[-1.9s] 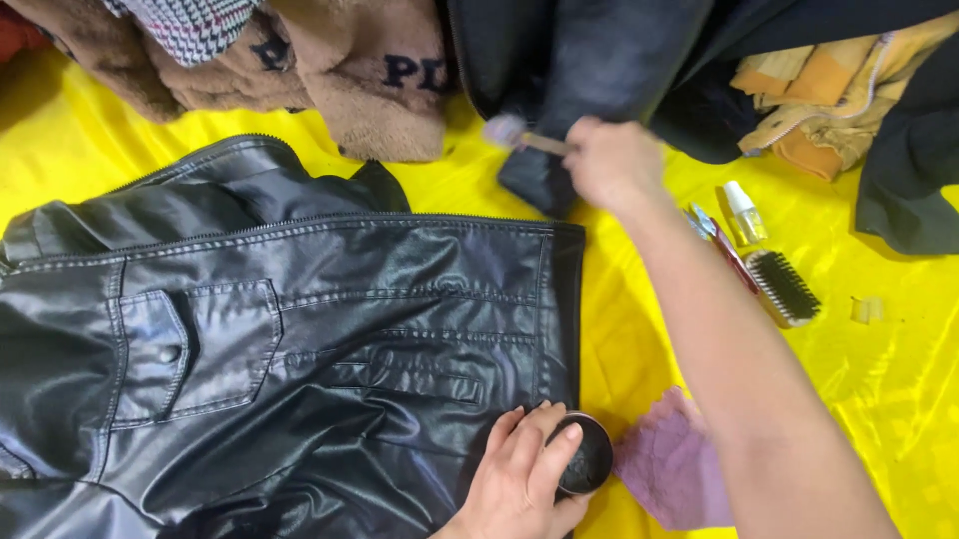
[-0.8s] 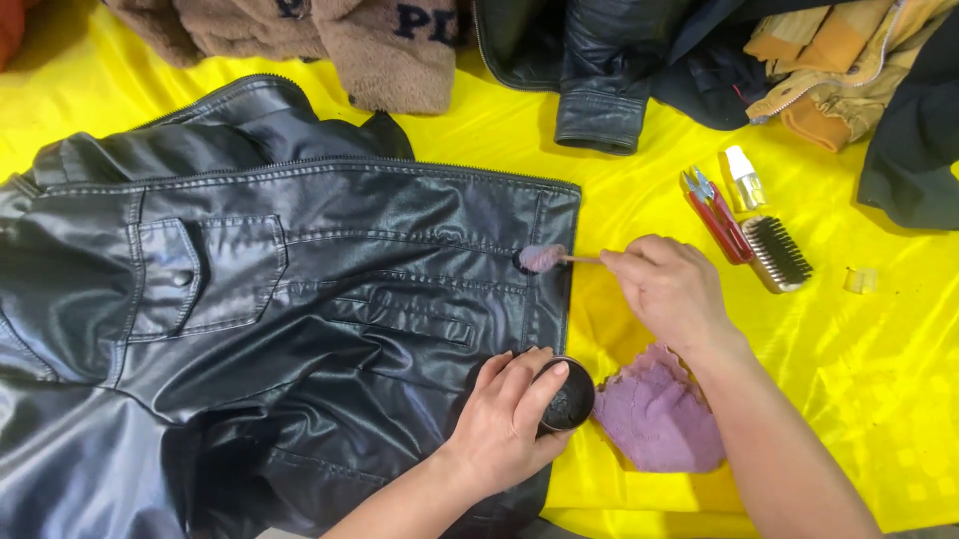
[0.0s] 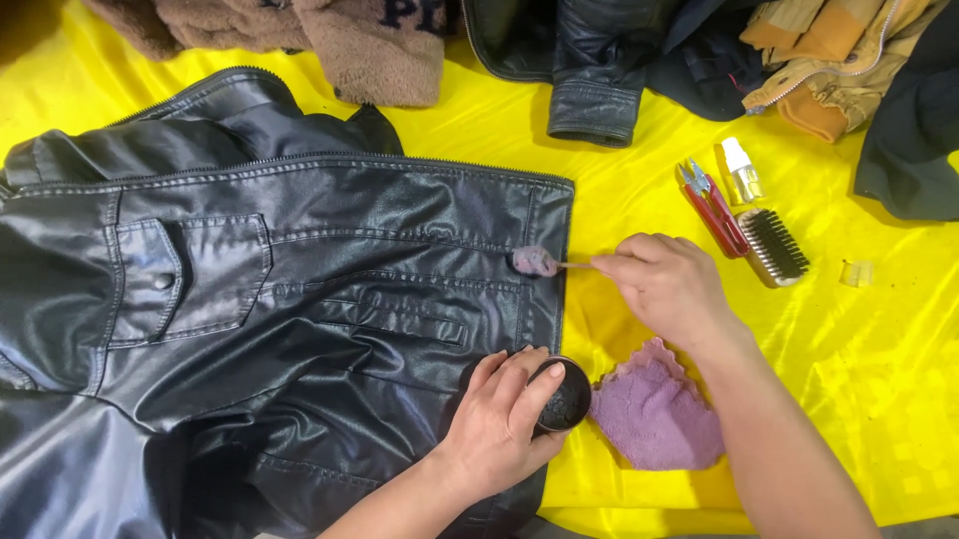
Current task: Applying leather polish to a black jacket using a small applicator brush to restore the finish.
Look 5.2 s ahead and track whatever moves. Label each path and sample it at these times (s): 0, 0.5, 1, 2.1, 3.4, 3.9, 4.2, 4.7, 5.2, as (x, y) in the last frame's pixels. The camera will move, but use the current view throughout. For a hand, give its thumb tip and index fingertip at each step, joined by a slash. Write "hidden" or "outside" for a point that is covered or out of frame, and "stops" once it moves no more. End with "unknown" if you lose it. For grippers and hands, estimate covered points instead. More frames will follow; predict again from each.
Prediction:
wooden-handled applicator with purple cloth tip: (557, 264) (583, 244) (523, 307) (578, 281) (580, 254) (593, 208) (556, 245) (583, 198) (577, 227)
round tin of black leather polish: (556, 394) (527, 361) (495, 300) (541, 381) (542, 383) (542, 382) (543, 383) (543, 383) (522, 355)
left hand: (565, 423)/(558, 369) (544, 394)/(512, 321) (510, 319)/(445, 279) (551, 409)/(533, 356) (550, 412)/(535, 356) (552, 414)/(538, 356) (552, 412)/(538, 356) (552, 413)/(539, 355) (542, 395)/(481, 304)
right hand: (613, 263)/(596, 264) (635, 261)/(625, 250) (580, 307)/(568, 307) (633, 283)/(619, 277) (635, 260)/(618, 247) (638, 233)/(631, 214) (614, 254)/(594, 244) (637, 232)/(622, 211) (634, 250)/(621, 234)

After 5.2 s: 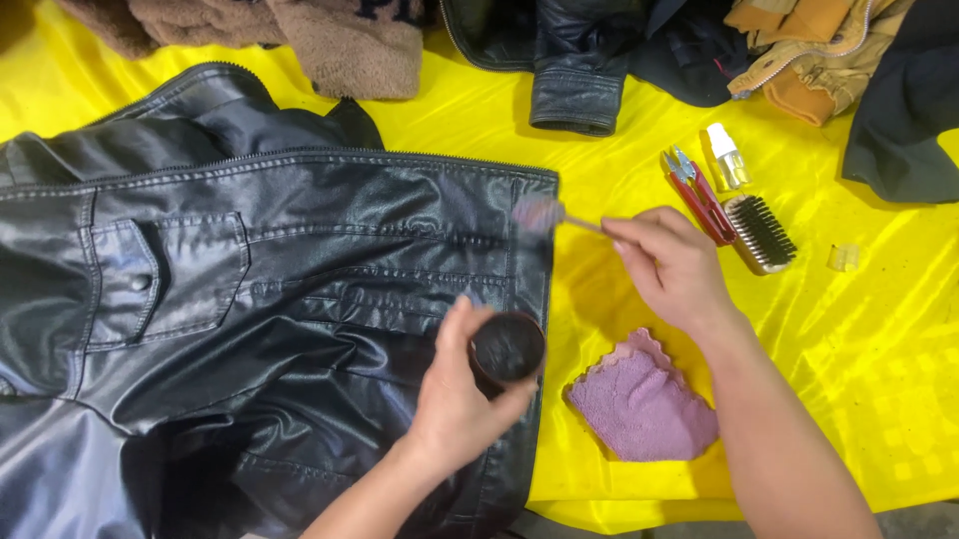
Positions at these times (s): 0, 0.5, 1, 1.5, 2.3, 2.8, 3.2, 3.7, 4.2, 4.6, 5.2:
wooden-handled applicator with purple cloth tip: (562, 217) (519, 279) (502, 285) (498, 289) (502, 282) (495, 297) (499, 290) (497, 305) (553, 246) (543, 268) (566, 194)
round tin of black leather polish: (508, 349) (475, 291) (469, 287) (468, 285) (470, 284) (467, 284) (470, 285) (466, 286) (465, 288) (527, 367) (531, 370)
left hand: (529, 389)/(465, 298) (496, 309)/(424, 279) (491, 302)/(400, 281) (490, 301)/(409, 275) (490, 302)/(420, 273) (489, 304)/(421, 276) (489, 304)/(420, 276) (488, 300)/(413, 281) (490, 307)/(401, 274) (541, 393)/(516, 343) (545, 394)/(524, 347)
right hand: (620, 240)/(606, 224) (594, 277)/(565, 272) (574, 289)/(548, 284) (567, 288)/(544, 283) (568, 284)/(546, 281) (560, 295)/(541, 294) (562, 292)/(544, 289) (556, 300)/(540, 300) (603, 261)/(591, 252) (594, 278)/(578, 265) (611, 230)/(604, 210)

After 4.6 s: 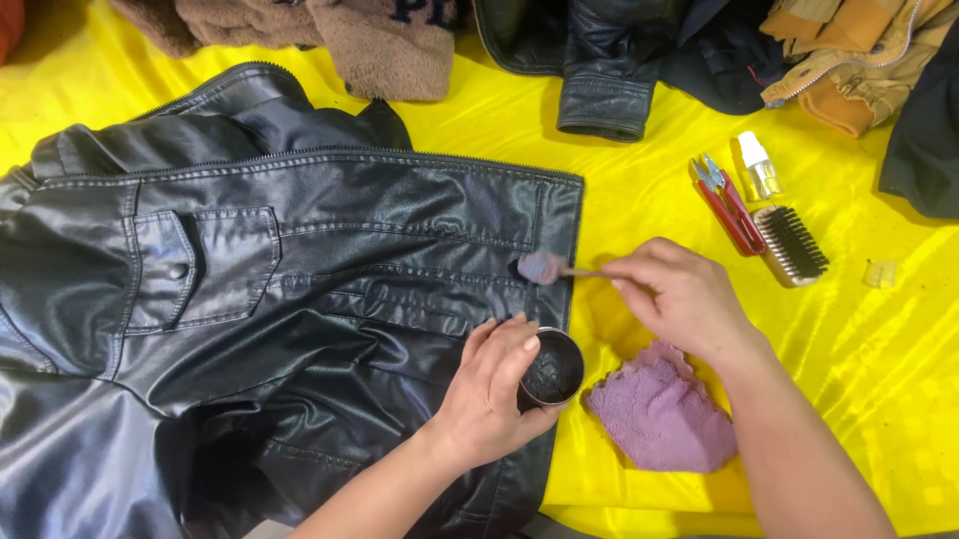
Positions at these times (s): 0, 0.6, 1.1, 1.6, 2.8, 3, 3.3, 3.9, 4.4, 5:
wooden-handled applicator with purple cloth tip: (565, 271) (590, 198) (587, 194) (576, 208) (521, 304) (511, 322) (512, 332) (573, 285) (600, 232) (606, 216)
round tin of black leather polish: (547, 368) (550, 372) (551, 371) (552, 373) (478, 319) (483, 320) (484, 318) (552, 392) stops
left hand: (558, 396)/(538, 344) (563, 397)/(545, 348) (565, 397)/(547, 349) (564, 398)/(548, 348) (508, 340)/(415, 303) (509, 343)/(420, 304) (512, 340)/(429, 301) (560, 422)/(539, 366) (563, 424)/(548, 367) (564, 425)/(550, 368)
right hand: (616, 283)/(600, 270) (635, 236)/(629, 215) (641, 231)/(626, 213) (623, 236)/(614, 220) (595, 302)/(574, 296) (576, 317)/(555, 316) (571, 322)/(557, 324) (626, 284)/(610, 275) (655, 245)/(648, 237) (659, 232)/(654, 227)

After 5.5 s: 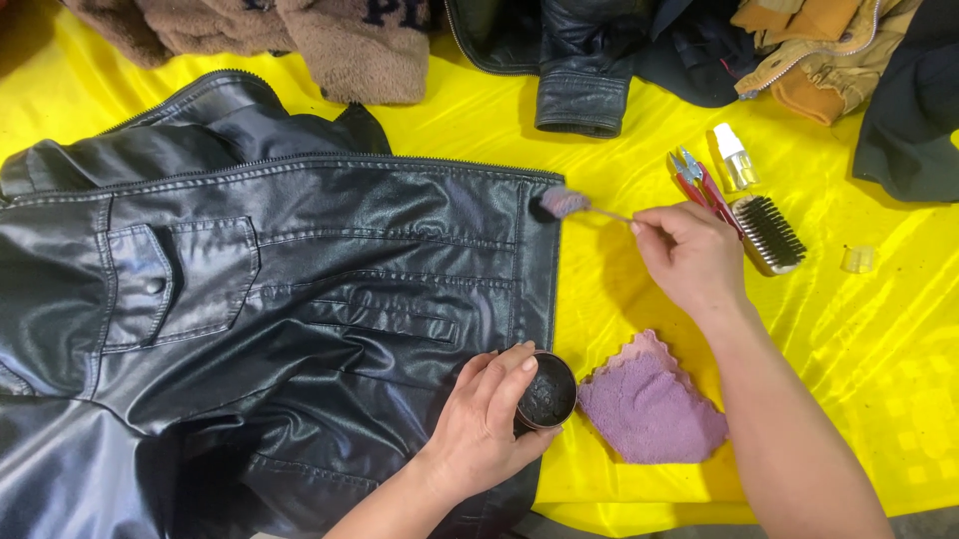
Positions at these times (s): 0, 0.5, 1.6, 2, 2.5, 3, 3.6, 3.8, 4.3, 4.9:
wooden-handled applicator with purple cloth tip: (587, 208) (583, 214) (521, 293) (531, 281) (540, 281) (536, 275) (569, 248) (571, 248) (585, 214) (545, 245)
round tin of black leather polish: (541, 391) (542, 390) (483, 298) (482, 291) (483, 276) (492, 261) (470, 247) (469, 248) (451, 240) (543, 372)
left hand: (552, 420)/(534, 364) (552, 420)/(535, 362) (504, 316)/(440, 298) (504, 301)/(445, 302) (494, 288)/(457, 290) (493, 265)/(506, 300) (490, 259)/(427, 254) (493, 264)/(416, 269) (481, 262)/(392, 223) (555, 397)/(540, 353)
right hand: (641, 224)/(637, 222) (637, 227)/(634, 226) (589, 293)/(571, 289) (596, 289)/(580, 282) (603, 285)/(585, 281) (598, 291)/(580, 285) (623, 264)/(611, 256) (624, 263)/(614, 255) (640, 238)/(625, 226) (603, 255)/(587, 246)

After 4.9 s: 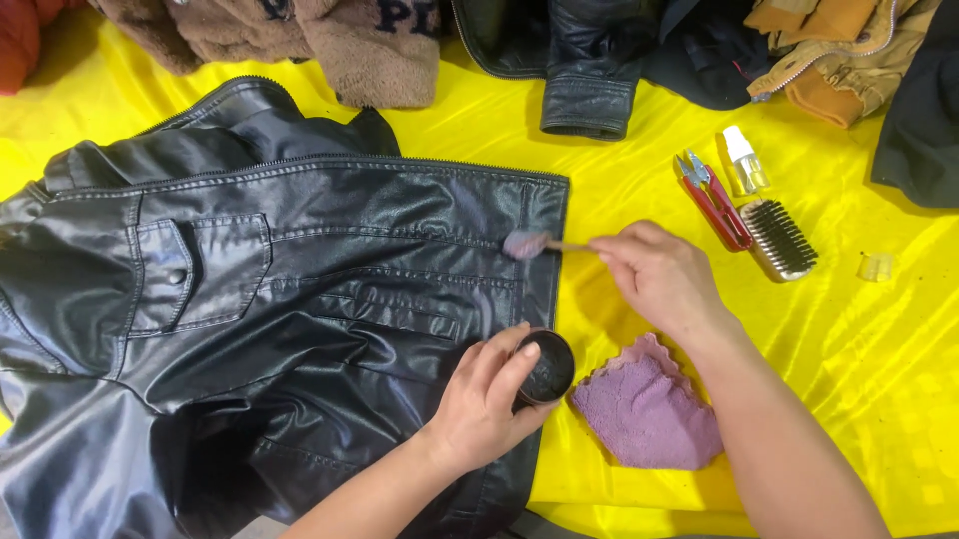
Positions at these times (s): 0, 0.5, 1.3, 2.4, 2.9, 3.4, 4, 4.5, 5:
wooden-handled applicator with purple cloth tip: (550, 244) (584, 222) (557, 262) (570, 195) (565, 217) (556, 245) (559, 223) (559, 221) (556, 230)
right hand: (608, 254)/(592, 245) (652, 239)/(634, 227) (613, 264)/(595, 254) (616, 213)/(622, 212) (611, 228)/(619, 226) (601, 249)/(607, 245) (600, 232)/(605, 226) stops

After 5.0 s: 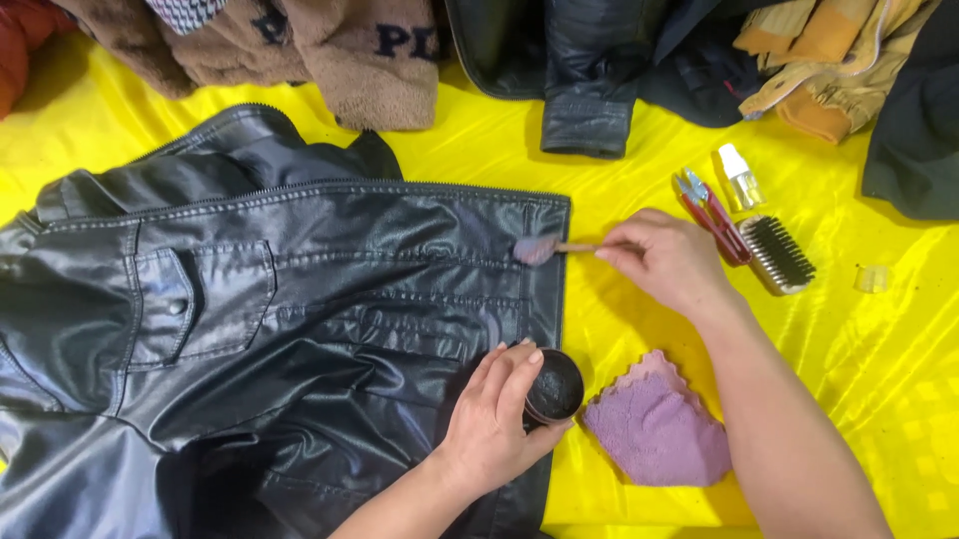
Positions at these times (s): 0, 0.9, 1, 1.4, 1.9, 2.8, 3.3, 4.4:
wooden-handled applicator with purple cloth tip: (559, 249) (574, 230) (560, 269) (562, 267) (584, 230) (508, 294) (510, 293) (565, 236)
round tin of black leather polish: (548, 386) (521, 361) (508, 347) (488, 316) (479, 290) (466, 276) (472, 272) (534, 355)
left hand: (566, 413)/(540, 359) (546, 402)/(492, 318) (535, 386)/(475, 305) (513, 358)/(437, 274) (506, 317)/(445, 262) (493, 295)/(431, 267) (496, 290)/(438, 258) (547, 391)/(531, 317)
right hand: (600, 254)/(606, 247) (616, 241)/(622, 236) (603, 270)/(602, 261) (609, 267)/(604, 255) (623, 250)/(626, 240) (563, 292)/(554, 285) (564, 293)/(555, 288) (614, 246)/(612, 237)

